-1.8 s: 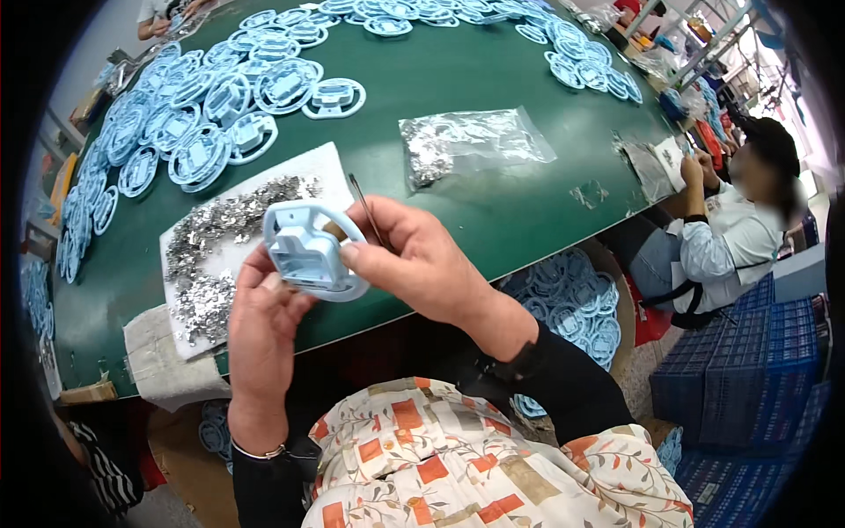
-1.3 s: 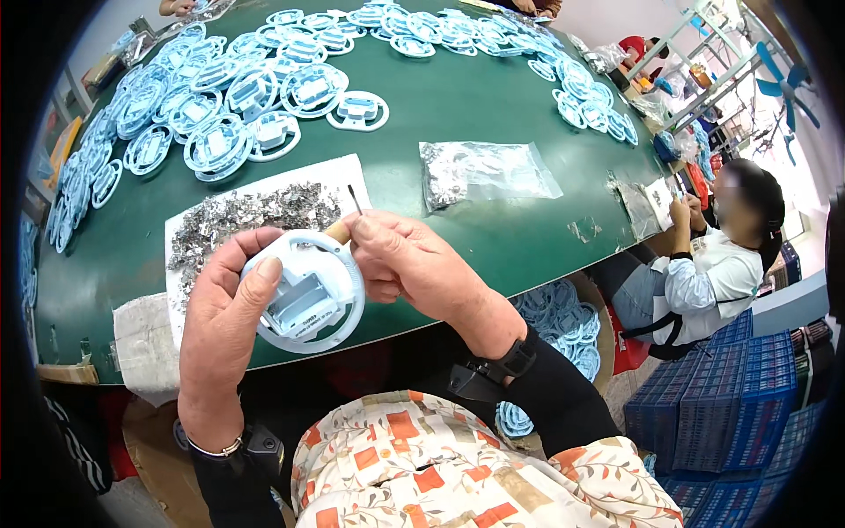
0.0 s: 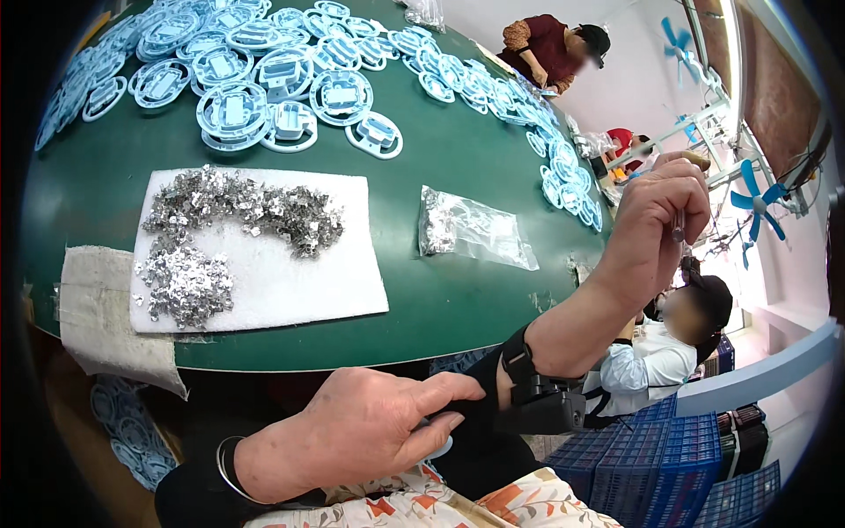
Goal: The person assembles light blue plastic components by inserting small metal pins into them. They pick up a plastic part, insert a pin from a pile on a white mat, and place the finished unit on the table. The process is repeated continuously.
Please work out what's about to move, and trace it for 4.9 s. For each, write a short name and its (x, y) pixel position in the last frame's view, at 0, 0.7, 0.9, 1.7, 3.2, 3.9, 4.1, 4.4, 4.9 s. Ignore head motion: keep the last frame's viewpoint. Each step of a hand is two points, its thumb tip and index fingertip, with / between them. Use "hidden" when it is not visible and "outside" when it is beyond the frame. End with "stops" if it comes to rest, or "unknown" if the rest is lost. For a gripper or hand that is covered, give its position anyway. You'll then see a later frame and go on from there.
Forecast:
light blue plastic steering wheel: (433, 441) (425, 398) (433, 400) (282, 387) (287, 389) (283, 387) (287, 380) stops
thin metal tool: (679, 227) (614, 204) (552, 203) (287, 222) (263, 214) (395, 330) (434, 383) (464, 370) (244, 231)
left hand: (457, 425)/(468, 400) (435, 384)/(446, 370) (441, 377)/(444, 363) (276, 323)/(282, 342) (286, 337)/(294, 348) (283, 348)/(293, 346) (298, 365)/(303, 344) (288, 354)/(294, 337) (278, 336)/(289, 334)
right hand: (703, 182)/(713, 182) (637, 161)/(638, 191) (612, 153)/(621, 155) (275, 242)/(278, 235) (268, 231)/(260, 213) (381, 356)/(378, 344) (446, 400)/(443, 390) (459, 380)/(466, 374) (261, 237)/(266, 226)

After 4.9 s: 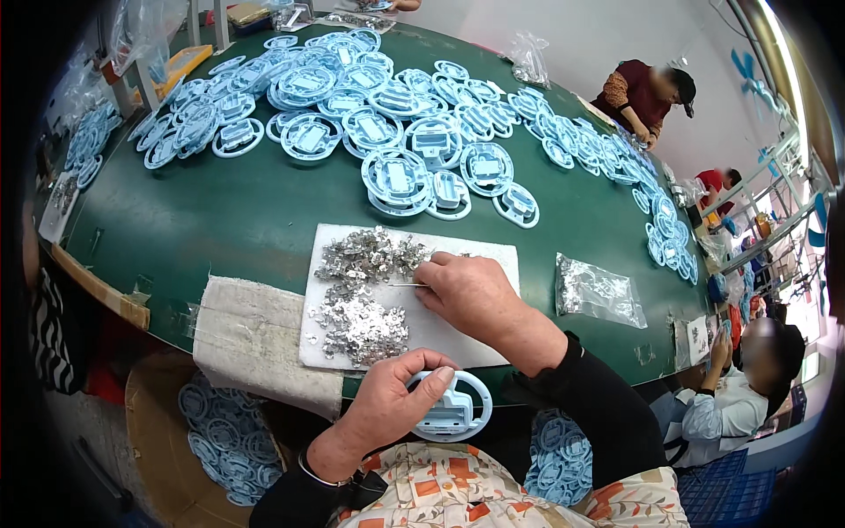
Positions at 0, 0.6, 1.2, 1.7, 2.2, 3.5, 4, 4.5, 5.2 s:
light blue plastic steering wheel: (448, 405) (449, 394) (451, 399) (452, 374) (465, 358) (460, 360) (462, 361) (464, 358) (496, 400)
thin metal tool: (411, 285) (487, 310) (478, 317) (545, 332) (539, 327) hidden hidden (483, 339) (527, 356)
small metal pin: hidden (452, 329) (456, 350) (515, 361) (506, 344) hidden hidden hidden hidden
left hand: (448, 375)/(452, 374) (434, 350)/(449, 349) (459, 362)/(457, 359) (449, 362)/(446, 327) (465, 354)/(450, 321) (456, 354)/(441, 320) (461, 357)/(440, 322) (456, 353)/(441, 316) (478, 378)/(492, 346)
right hand: (427, 292)/(431, 283) (458, 324)/(459, 326) (466, 349)/(465, 349) (518, 359)/(514, 358) (513, 344)/(509, 342) (504, 360)/(488, 336) (509, 353)/(492, 340) (506, 347)/(499, 335) (531, 372)/(512, 374)

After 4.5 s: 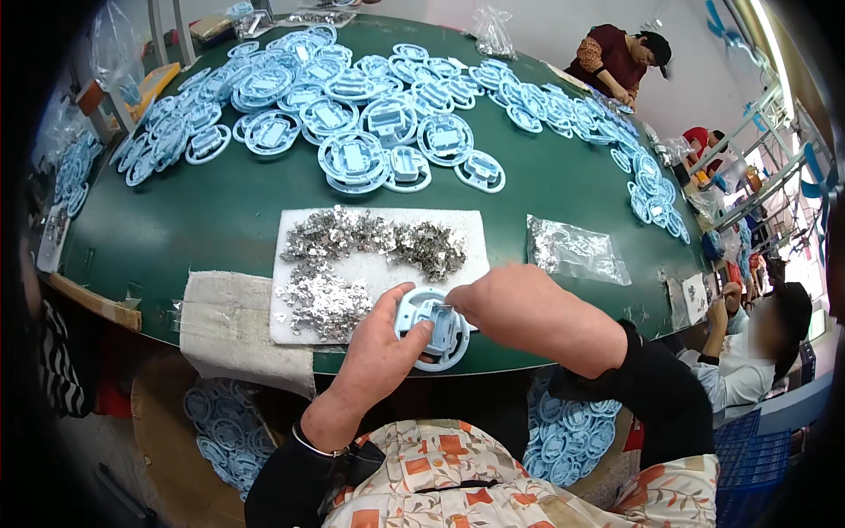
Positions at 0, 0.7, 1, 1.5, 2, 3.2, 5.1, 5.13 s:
light blue plastic steering wheel: (433, 329) (465, 368) (433, 357) (457, 388) (440, 386) (449, 375) (451, 366) (452, 366)
thin metal tool: (446, 306) (491, 319) (483, 335) (493, 287) (456, 232) (486, 287) (491, 318) (494, 317)
left hand: (422, 324)/(406, 289) (443, 346)/(456, 313) (437, 351)/(462, 339) (435, 380)/(448, 343) (422, 374)/(435, 340) (467, 335)/(458, 339) (437, 349)/(450, 318) (438, 348)/(450, 317)
right hand: (470, 312)/(463, 301) (497, 335)/(479, 340) (465, 352)/(469, 342) (494, 302)/(490, 301) (469, 240)/(464, 232) (481, 321)/(473, 324) (471, 331)/(457, 334) (473, 329)/(458, 333)

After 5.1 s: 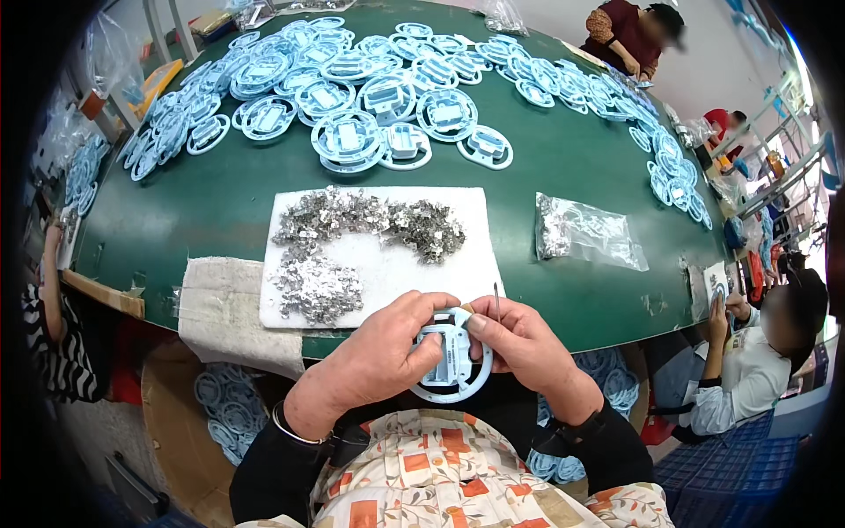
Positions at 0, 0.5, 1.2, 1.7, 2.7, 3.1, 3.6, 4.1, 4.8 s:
light blue plastic steering wheel: (449, 355) (416, 349) (374, 355) (186, 402) hidden hidden hidden hidden hidden
light blue plastic steering wheel: (347, 137) (347, 137) (347, 137) (347, 137) (354, 135) (299, 138) (328, 401) (350, 403) (402, 378)
thin metal tool: (496, 304) (476, 309) (489, 294) (546, 287) (550, 304) (514, 291) (337, 233) (359, 255) (425, 282)
left hand: (433, 335)/(450, 302) (414, 320)/(448, 314) (350, 335)/(437, 326) (171, 402)/(207, 374) (355, 137)/(362, 122) (286, 129)/(302, 122) (310, 373)/(330, 368) (326, 332)/(355, 342) (394, 319)/(397, 317)
right hand: (472, 317)/(458, 319) (442, 327)/(455, 326) (457, 326)/(467, 333) (526, 295)/(521, 314) (536, 305)/(520, 322) (501, 300)/(496, 304) (349, 246)/(348, 233) (367, 275)/(361, 261) (418, 320)/(418, 319)

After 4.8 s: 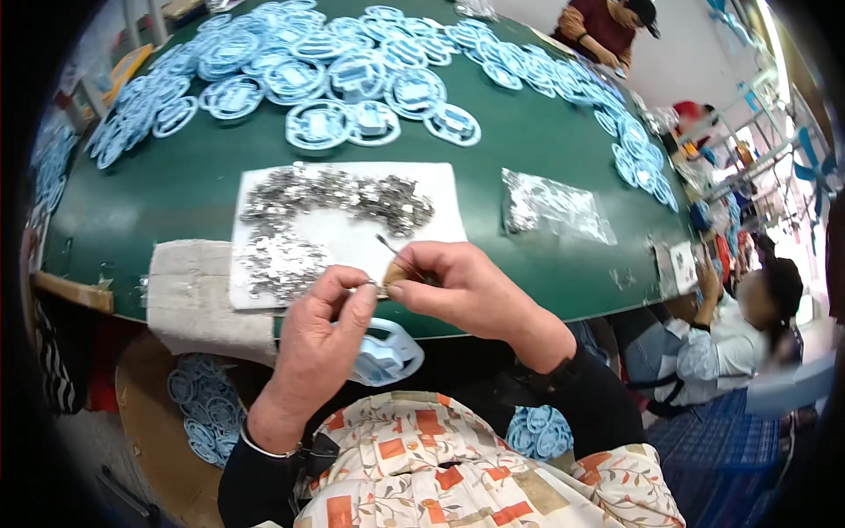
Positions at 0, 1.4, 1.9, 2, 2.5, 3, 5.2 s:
light blue plastic steering wheel: (379, 352) (403, 330) (476, 381) (486, 373) (495, 361) (474, 353) (417, 299)
thin metal tool: (397, 253) hidden hidden hidden hidden hidden (495, 276)
small metal pin: (380, 290) (666, 196) hidden hidden hidden hidden (462, 286)
left hand: (368, 292)/(370, 291) (353, 269)/(380, 279) (489, 346)/(489, 342) (513, 348)/(514, 335) (524, 336)/(528, 311) (501, 322)/(503, 310) (414, 292)/(410, 271)
right hand: (392, 292)/(391, 292) (664, 202)/(660, 199) (654, 123)/(644, 132) (635, 119)/(624, 129) (607, 122)/(601, 127) (598, 128)/(594, 130) (472, 292)/(471, 286)

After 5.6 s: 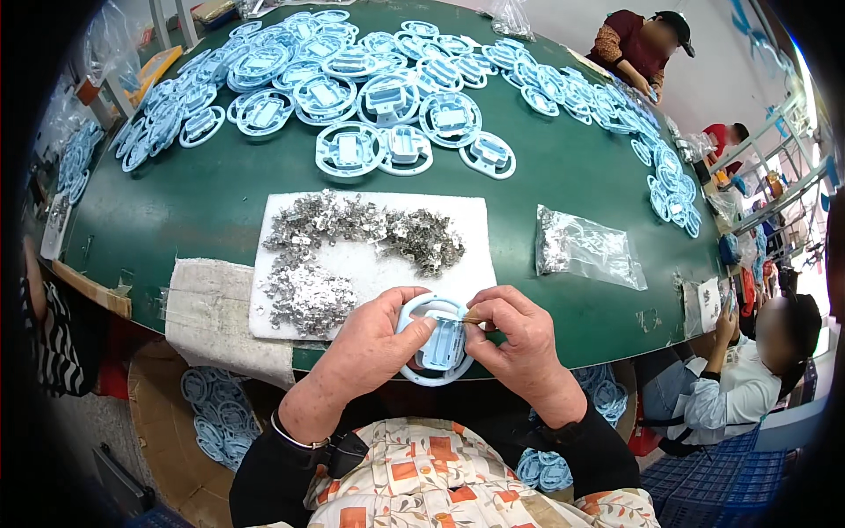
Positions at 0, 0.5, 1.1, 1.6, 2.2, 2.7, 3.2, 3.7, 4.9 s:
light blue plastic steering wheel: (437, 339) (436, 336) (448, 326) (448, 325) (440, 326) (441, 326) (439, 325) (437, 324) (414, 347)
thin metal tool: (453, 318) (460, 310) (512, 332) (524, 318) (463, 301) (468, 306) hidden hidden (478, 347)
small metal pin: (485, 338) (482, 345) (479, 354) (488, 319) hidden hidden hidden hidden hidden
left hand: (433, 321)/(428, 299) (429, 321)/(429, 297) (442, 324)/(434, 271) (452, 334)/(438, 293) (446, 327)/(427, 283) (446, 325)/(428, 285) (443, 322)/(425, 285) (441, 322)/(423, 286) (413, 321)/(456, 317)
right hand: (470, 327)/(476, 318) (472, 325)/(476, 317) (489, 355)/(492, 354) (501, 328)/(505, 323) (476, 317)/(483, 308) (488, 323)/(478, 296) (490, 332)/(469, 300) (494, 333)/(475, 302) (475, 358)/(464, 318)

